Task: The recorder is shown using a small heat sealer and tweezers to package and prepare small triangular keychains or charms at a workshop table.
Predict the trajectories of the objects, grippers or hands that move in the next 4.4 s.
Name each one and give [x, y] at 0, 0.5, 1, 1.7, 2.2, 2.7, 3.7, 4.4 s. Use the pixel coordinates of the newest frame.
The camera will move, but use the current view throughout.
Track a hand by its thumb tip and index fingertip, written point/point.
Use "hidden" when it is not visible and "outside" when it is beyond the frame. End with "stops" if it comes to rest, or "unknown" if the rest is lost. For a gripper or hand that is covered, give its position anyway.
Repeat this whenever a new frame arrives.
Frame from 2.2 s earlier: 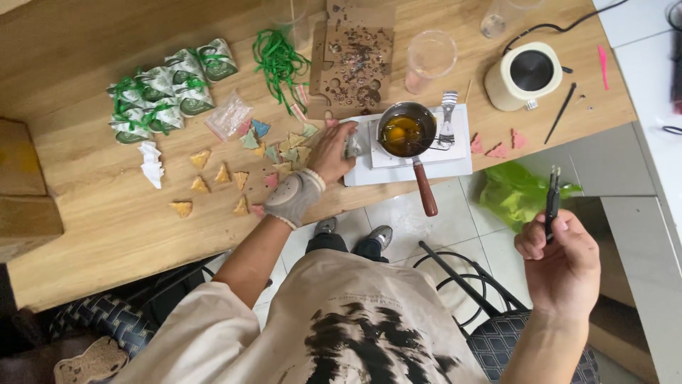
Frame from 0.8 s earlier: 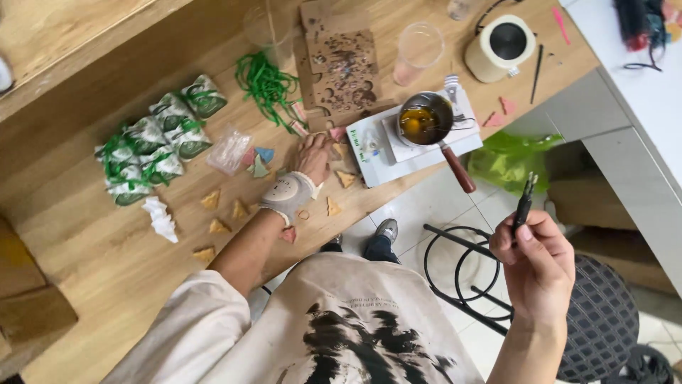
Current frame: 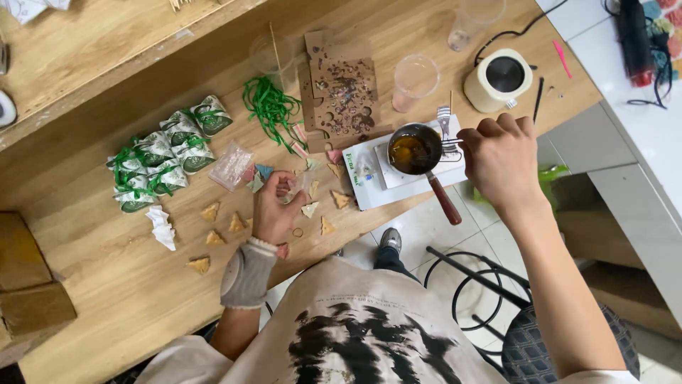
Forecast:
black tweezers: [454, 142] [435, 144] [436, 147] [447, 147] [457, 148] [423, 145] [323, 171] [348, 126]
metal spoon with wire handle: [430, 155] [430, 155] [430, 155] [430, 155] [430, 155] [430, 155] [434, 155] [465, 142]
clear triangular mold: [293, 188] [327, 189] [324, 199] [351, 184] [357, 182] [437, 195] [368, 167] [391, 154]
left hand: [305, 194]/[295, 181] [332, 201]/[320, 178] [327, 209]/[317, 185] [355, 196]/[339, 166] [359, 196]/[347, 167] [427, 212]/[432, 172] [369, 184]/[351, 155] [394, 167]/[388, 135]
right hand: [464, 144]/[463, 137] [456, 146]/[452, 144] [460, 149]/[456, 146] [461, 146]/[458, 143] [469, 148]/[465, 142] [446, 167]/[452, 160] [449, 154]/[450, 144] [508, 159]/[502, 161]

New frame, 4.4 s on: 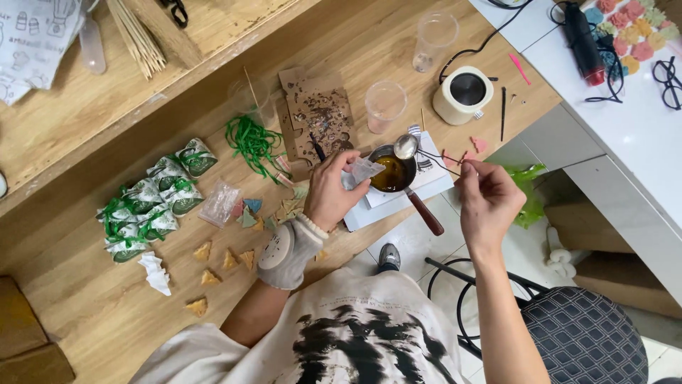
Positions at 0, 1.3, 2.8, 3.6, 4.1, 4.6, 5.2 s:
black tweezers: [319, 150] [302, 154] [427, 153] [397, 171] [394, 168] [414, 161] [424, 161]
metal spoon with wire handle: [428, 154] [402, 186] [384, 167] stops
clear triangular mold: [362, 172] [348, 186] [361, 205] [316, 181] [319, 184] [324, 184] [371, 167]
left hand: [367, 183]/[357, 155] [359, 201]/[339, 154] [366, 220]/[343, 178] [321, 194]/[299, 159] [320, 198]/[297, 162] [325, 197]/[303, 161] [373, 181]/[361, 141]
right hand: [468, 165]/[464, 167] [422, 179]/[422, 180] [437, 172]/[435, 164] [412, 179]/[409, 169] [410, 178]/[405, 165] [430, 172]/[423, 162] [450, 173]/[446, 160]

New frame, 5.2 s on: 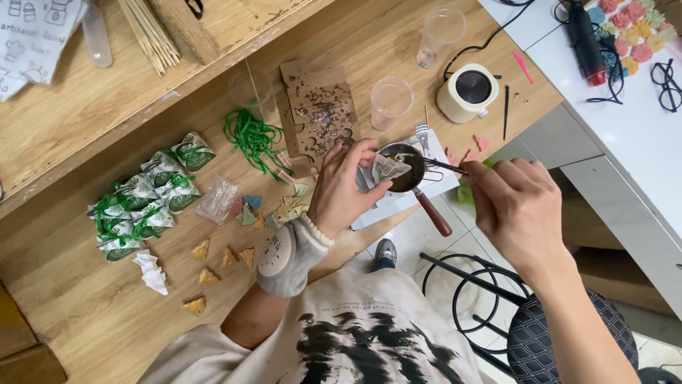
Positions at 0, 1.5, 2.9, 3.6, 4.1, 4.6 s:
black tweezers: [443, 165] [397, 175] [447, 188] [450, 188] [444, 196] [454, 197]
clear triangular mold: [386, 170] [362, 156] [391, 181] [398, 178] [400, 175] [406, 174]
left hand: [387, 184]/[377, 143] [389, 168]/[350, 159] [392, 205]/[384, 151] [400, 203]/[388, 147] [406, 200]/[384, 147] [412, 200]/[389, 148]
right hand: [471, 178]/[467, 165] [413, 200]/[421, 185] [490, 209]/[474, 180] [491, 203]/[481, 184] [467, 210]/[468, 196] [473, 214]/[462, 203]

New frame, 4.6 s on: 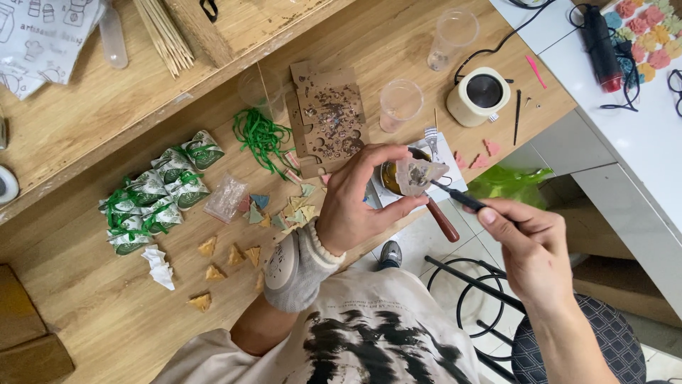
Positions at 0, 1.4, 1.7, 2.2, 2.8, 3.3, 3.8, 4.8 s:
black tweezers: [465, 199] [488, 191] [475, 192] [466, 185] [533, 149] [429, 153] [368, 167] [543, 191]
clear triangular mold: [418, 176] [419, 187] [420, 188] [412, 184] [308, 177] [242, 275] [226, 292] [235, 280]
left hand: [423, 202]/[401, 150] [419, 214]/[400, 152] [420, 215]/[405, 155] [411, 210]/[393, 153] [315, 196]/[292, 168] [250, 280]/[228, 278] [230, 302]/[213, 299] [356, 186]/[343, 158]
right hand: [484, 217]/[472, 205] [520, 203]/[520, 185] [507, 204]/[500, 187] [493, 200]/[489, 180] [546, 165]/[543, 150] [452, 167]/[443, 157] [394, 178]/[383, 170] [562, 218]/[545, 209]

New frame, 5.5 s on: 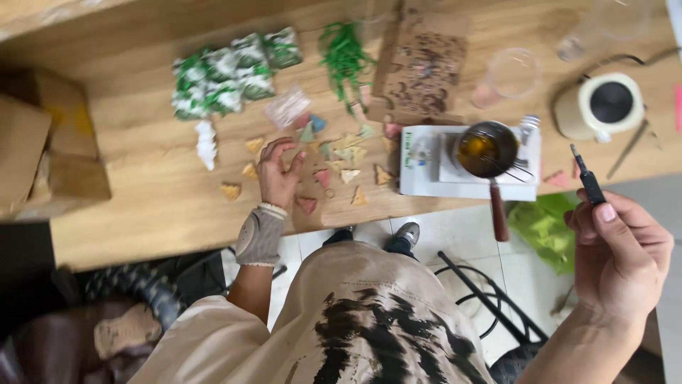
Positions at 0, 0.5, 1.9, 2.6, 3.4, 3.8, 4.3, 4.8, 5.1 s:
black tweezers: [588, 181] [479, 147] [509, 102] [407, 102] [382, 165] [396, 165] [386, 146] [369, 157] [378, 165]
clear triangular mold: [286, 158] [247, 220] hidden [278, 217] [278, 217] [278, 217] hidden hidden hidden
clear triangular mold: hidden hidden hidden outside outside outside outside [100, 11] [143, 19]
left hand: [301, 154]/[293, 146] [242, 213]/[240, 211] outside outside outside outside outside outside outside
right hand: [603, 213]/[587, 200] [501, 168]/[488, 162] [526, 124]/[512, 112] [427, 125]/[420, 115] [393, 189]/[393, 176] [407, 190]/[406, 180] [396, 173]/[398, 163] [380, 179]/[384, 167] [389, 189]/[395, 177]

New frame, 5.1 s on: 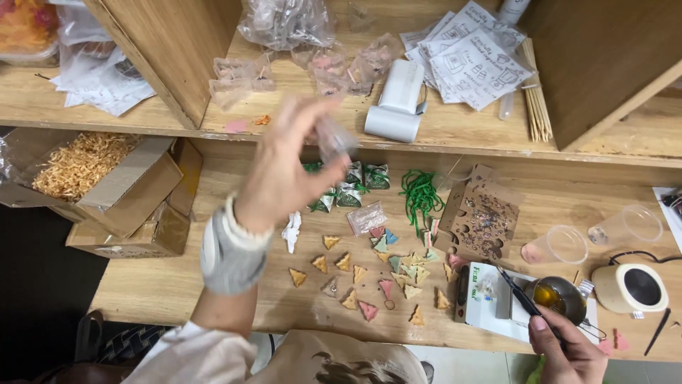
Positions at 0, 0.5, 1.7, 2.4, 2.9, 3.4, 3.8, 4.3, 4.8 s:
black tweezers: [521, 297] [541, 301] [538, 346] [655, 338] [667, 337] [680, 339] outside outside outside
metal spoon with wire handle: hidden hidden [614, 317] [609, 322] [620, 331] [629, 330] [669, 332] outside outside
clear triangular mold: [334, 139] [350, 184] [445, 288] [499, 291] [507, 294] [516, 293] [527, 294] [546, 301] [550, 303]
left hand: [352, 164]/[342, 114] [380, 211]/[376, 159] [518, 317]/[520, 274] [579, 323]/[583, 281] [584, 318]/[589, 280] [586, 317]/[587, 277] [589, 315]/[598, 279] [612, 327]/[618, 287] [624, 329]/[624, 287]
right hand: [535, 322]/[538, 312] [554, 328]/[557, 316] [544, 362]/[536, 359] [648, 328]/[630, 343] [657, 336]/[641, 346] [665, 338]/[649, 345] outside outside outside

